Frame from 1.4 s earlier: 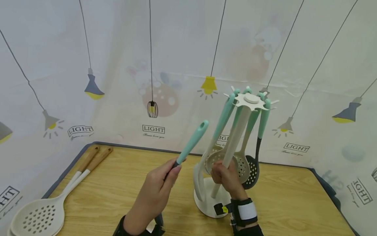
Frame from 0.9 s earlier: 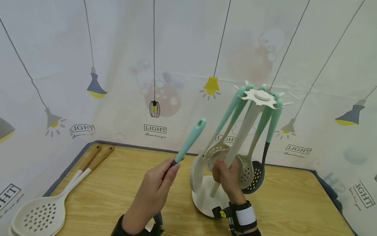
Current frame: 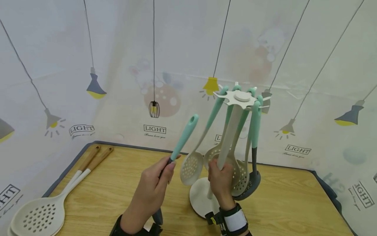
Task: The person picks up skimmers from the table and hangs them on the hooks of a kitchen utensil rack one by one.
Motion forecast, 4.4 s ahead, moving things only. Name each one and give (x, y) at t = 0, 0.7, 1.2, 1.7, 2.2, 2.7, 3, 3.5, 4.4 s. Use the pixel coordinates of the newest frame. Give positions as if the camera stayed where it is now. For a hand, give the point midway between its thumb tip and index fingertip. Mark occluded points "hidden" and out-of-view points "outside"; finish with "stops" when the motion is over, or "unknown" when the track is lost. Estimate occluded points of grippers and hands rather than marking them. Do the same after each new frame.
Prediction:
dark skimmer with teal handle: (170, 162) (165, 158) (167, 159) (172, 158) (180, 150) (185, 146) (187, 144) (190, 142) (195, 144)
left hand: (178, 159) (172, 154) (174, 155) (180, 155) (188, 148) (193, 144) (195, 143) (197, 141) (202, 143)

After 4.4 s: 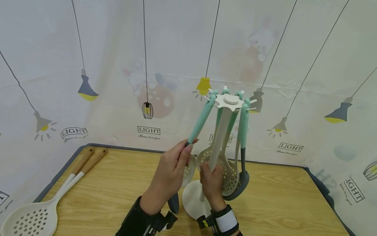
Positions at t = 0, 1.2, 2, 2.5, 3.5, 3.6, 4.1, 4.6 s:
left hand: (194, 143) (194, 153) (179, 155) (159, 160) (116, 164) (110, 167) (95, 169) (89, 173)

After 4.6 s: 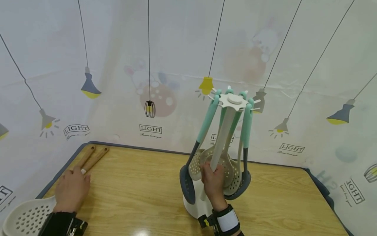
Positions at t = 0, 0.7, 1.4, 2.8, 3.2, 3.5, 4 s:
white skimmer with wooden handle: (74, 181) (75, 183) (78, 182) (101, 172) (111, 173) (122, 175) (133, 180)
left hand: (90, 170) (87, 174) (90, 172) (114, 161) (124, 161) (136, 163) (142, 162)

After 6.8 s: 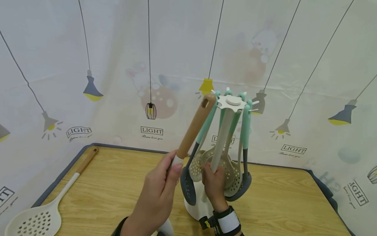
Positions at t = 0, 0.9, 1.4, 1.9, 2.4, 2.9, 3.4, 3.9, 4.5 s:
white skimmer with wooden handle: (171, 177) (182, 176) (185, 177) (192, 174) (193, 171) (194, 168) stops
left hand: (184, 160) (195, 159) (197, 161) (201, 162) (202, 164) (196, 167) (171, 169) (142, 167) (111, 165)

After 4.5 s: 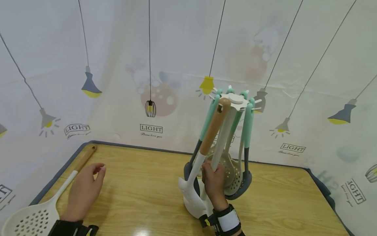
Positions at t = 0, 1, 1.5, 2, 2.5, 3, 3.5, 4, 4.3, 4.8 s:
white skimmer with wooden handle: (67, 182) (68, 182) (68, 183) (75, 183) (85, 187) (87, 189) (85, 189) (84, 188) (85, 187) (92, 179)
left hand: (110, 163) (82, 175) (78, 177) (86, 178) (99, 182) (101, 185) (101, 184) (102, 183) (104, 181) (110, 170)

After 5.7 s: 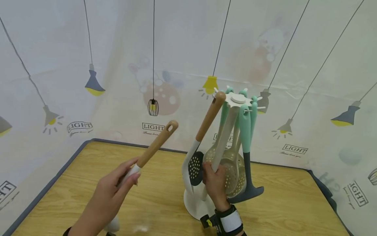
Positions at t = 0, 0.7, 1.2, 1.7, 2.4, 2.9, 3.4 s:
white skimmer with wooden handle: (126, 180) (168, 172) (184, 172) (187, 171) (190, 171) (192, 167) (194, 165)
left hand: (142, 163) (180, 156) (195, 156) (198, 156) (199, 156) (200, 157) (199, 163)
right hand: (205, 165) (205, 165) (205, 165) (205, 166) (206, 165) (205, 159) (214, 157)

